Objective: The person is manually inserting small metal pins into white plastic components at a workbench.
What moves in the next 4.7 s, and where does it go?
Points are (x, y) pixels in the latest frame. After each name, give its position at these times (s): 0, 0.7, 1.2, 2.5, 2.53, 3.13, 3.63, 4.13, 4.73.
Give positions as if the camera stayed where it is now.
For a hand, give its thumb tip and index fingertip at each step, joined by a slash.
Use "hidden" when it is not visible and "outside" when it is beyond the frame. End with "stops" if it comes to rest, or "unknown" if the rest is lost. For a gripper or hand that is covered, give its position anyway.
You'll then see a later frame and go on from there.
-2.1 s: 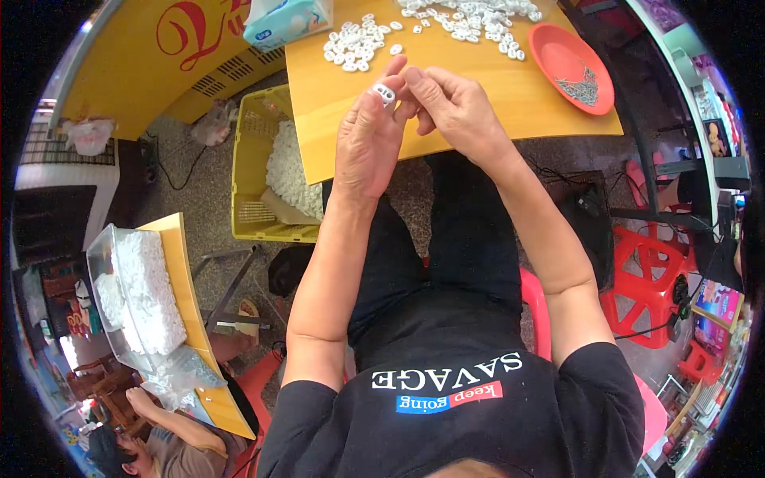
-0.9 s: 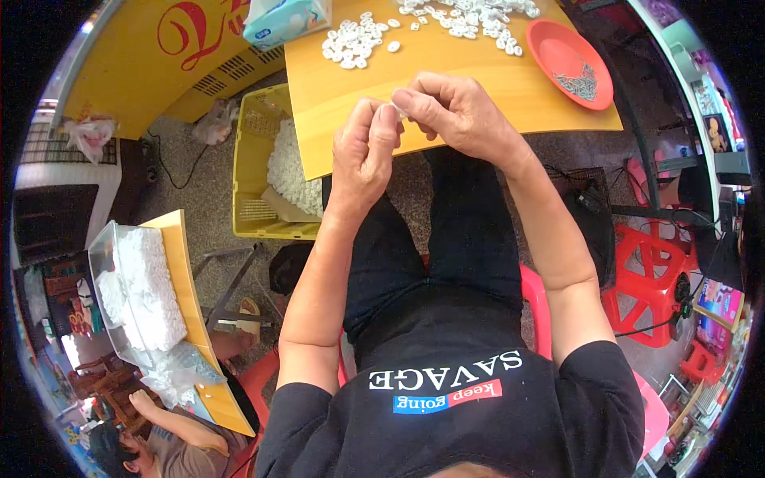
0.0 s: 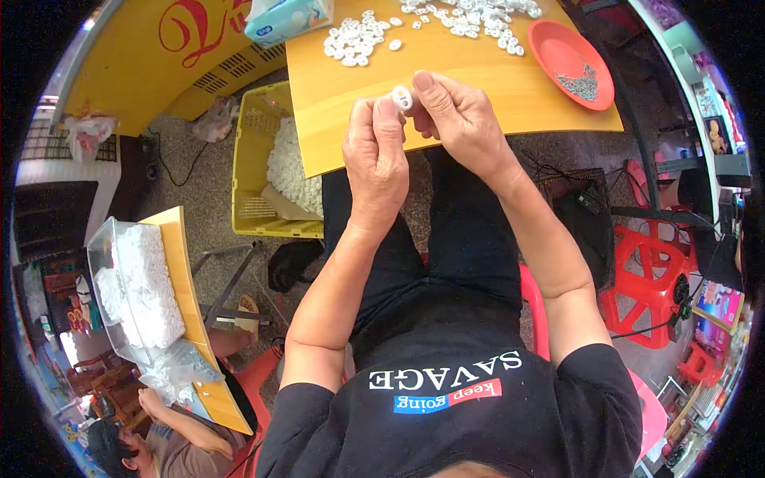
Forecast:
white oval plastic shell: (402, 98) (405, 104) (407, 109) (392, 117) (393, 117) (401, 126) (400, 128) (395, 124) (346, 124)
left hand: (386, 102)/(400, 116) (391, 109)/(406, 125) (363, 110)/(398, 85) (364, 110)/(406, 98) (363, 110)/(405, 98) (368, 115)/(433, 99) (386, 129)/(428, 119) (389, 127)/(423, 120) (317, 124)/(362, 106)
right hand: (418, 78)/(415, 110) (414, 88)/(417, 116) (415, 93)/(418, 121) (409, 120)/(395, 125) (409, 121)/(395, 126) (414, 131)/(395, 142) (411, 135)/(392, 123) (405, 134)/(390, 130) (404, 123)/(394, 139)

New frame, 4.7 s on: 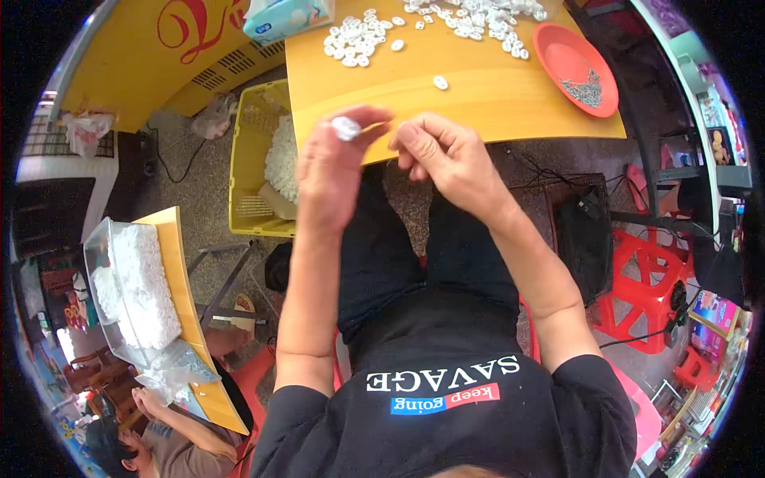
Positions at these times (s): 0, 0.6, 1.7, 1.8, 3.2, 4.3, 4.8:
white oval plastic shell: (441, 82) (440, 80) (422, 82) stops
small white plastic insert: hidden hidden (415, 52) (419, 55) (414, 77) stops
left hand: (315, 127)/(362, 108) (308, 114)/(308, 98) (406, 77)/(405, 59) (411, 78)/(410, 58) (411, 82)/(413, 75) (409, 74)/(410, 74) (414, 74)/(413, 76)
right hand: (406, 127)/(395, 143) (448, 80)/(452, 73) (418, 44)/(417, 57) (420, 47)/(419, 60) (580, 56)/(583, 54) (454, 60)/(448, 62) (423, 63)/(419, 69)

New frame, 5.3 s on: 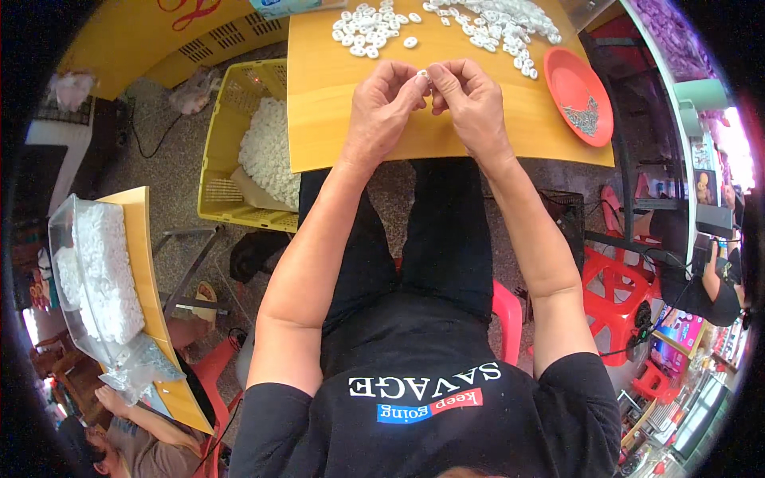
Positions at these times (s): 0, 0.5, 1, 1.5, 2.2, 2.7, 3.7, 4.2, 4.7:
white oval plastic shell: (429, 85) (429, 85) (429, 85) (429, 85) (431, 70) (439, 72) (445, 76) (441, 78) (433, 76)
right hand: (433, 67)/(431, 76) (440, 77)/(443, 79) (424, 70)/(431, 75) (440, 71)/(444, 68) (432, 75)/(429, 74) (447, 74)/(439, 63) (452, 78)/(444, 64) (453, 79)/(440, 69) (442, 79)/(436, 68)

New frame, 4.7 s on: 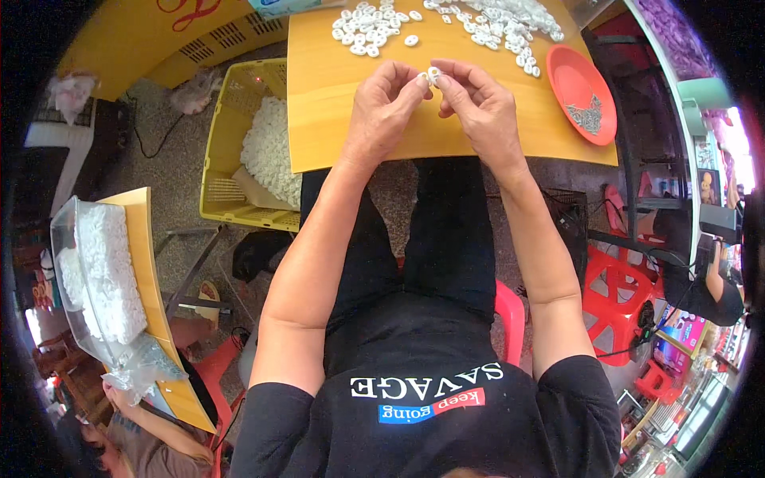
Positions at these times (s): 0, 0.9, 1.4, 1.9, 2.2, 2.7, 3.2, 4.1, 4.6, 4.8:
white oval plastic shell: (434, 75) (434, 91) (434, 96) (436, 101) (439, 102) (429, 118) (358, 101) hidden hidden hidden
small white plastic insert: (424, 76) (429, 94) (429, 97) hidden hidden hidden hidden hidden hidden hidden
small white plastic insert: hidden hidden hidden hidden hidden hidden hidden hidden (441, 48) (434, 61)
left hand: (426, 79)/(424, 81) (426, 99)/(427, 95) (420, 100)/(420, 96) (430, 104)/(429, 106) (423, 104)/(431, 101) (426, 118)/(444, 107) (352, 102)/(365, 88) (367, 73)/(367, 56) (418, 75)/(423, 66) (422, 71)/(426, 65)
right hand: (443, 78)/(436, 66) (450, 94)/(438, 79) (448, 101)/(436, 84) (442, 105)/(436, 90) (453, 104)/(449, 78) (450, 123)/(440, 83) (408, 94)/(400, 68) (453, 19)/(454, 17) (451, 47)/(452, 52) (446, 61)/(440, 70)

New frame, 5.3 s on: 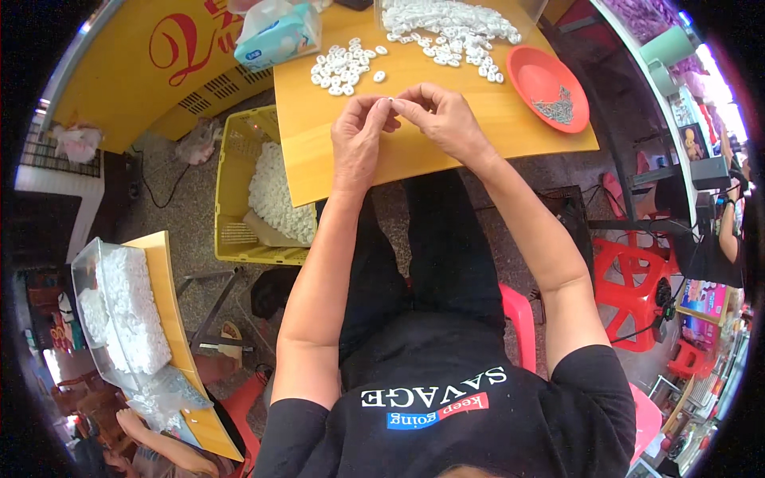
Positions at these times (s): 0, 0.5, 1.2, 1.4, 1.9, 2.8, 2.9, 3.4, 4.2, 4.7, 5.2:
right hand: (398, 103)/(399, 103) (409, 104)/(409, 97) (586, 102)/(597, 90) (577, 112)/(583, 101) (589, 108)/(591, 95) (587, 111)/(591, 95) (588, 109)/(593, 93) (587, 112)/(590, 97) (562, 98)/(560, 91) (539, 97)/(538, 96) (538, 85)/(538, 86)

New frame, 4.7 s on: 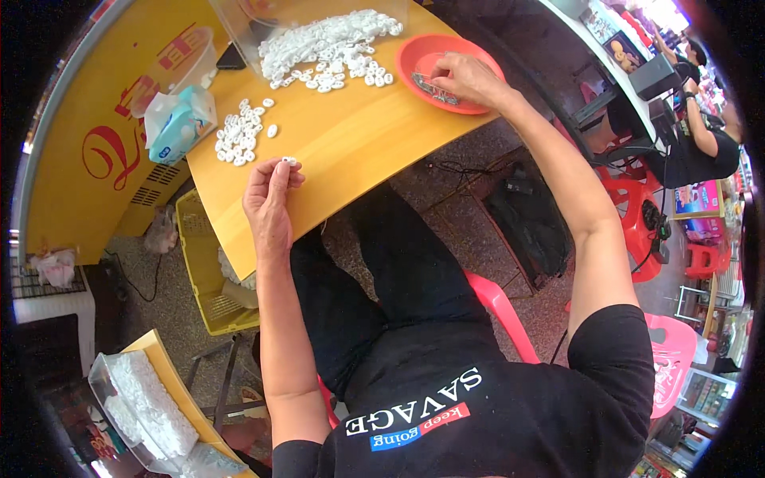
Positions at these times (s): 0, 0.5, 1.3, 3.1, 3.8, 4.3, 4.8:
right hand: (439, 78)/(439, 77) (435, 66)/(437, 66) (435, 67)/(433, 63) (447, 57)/(447, 57) (448, 60)/(444, 55) (444, 56)/(445, 51) (316, 138)/(312, 137)

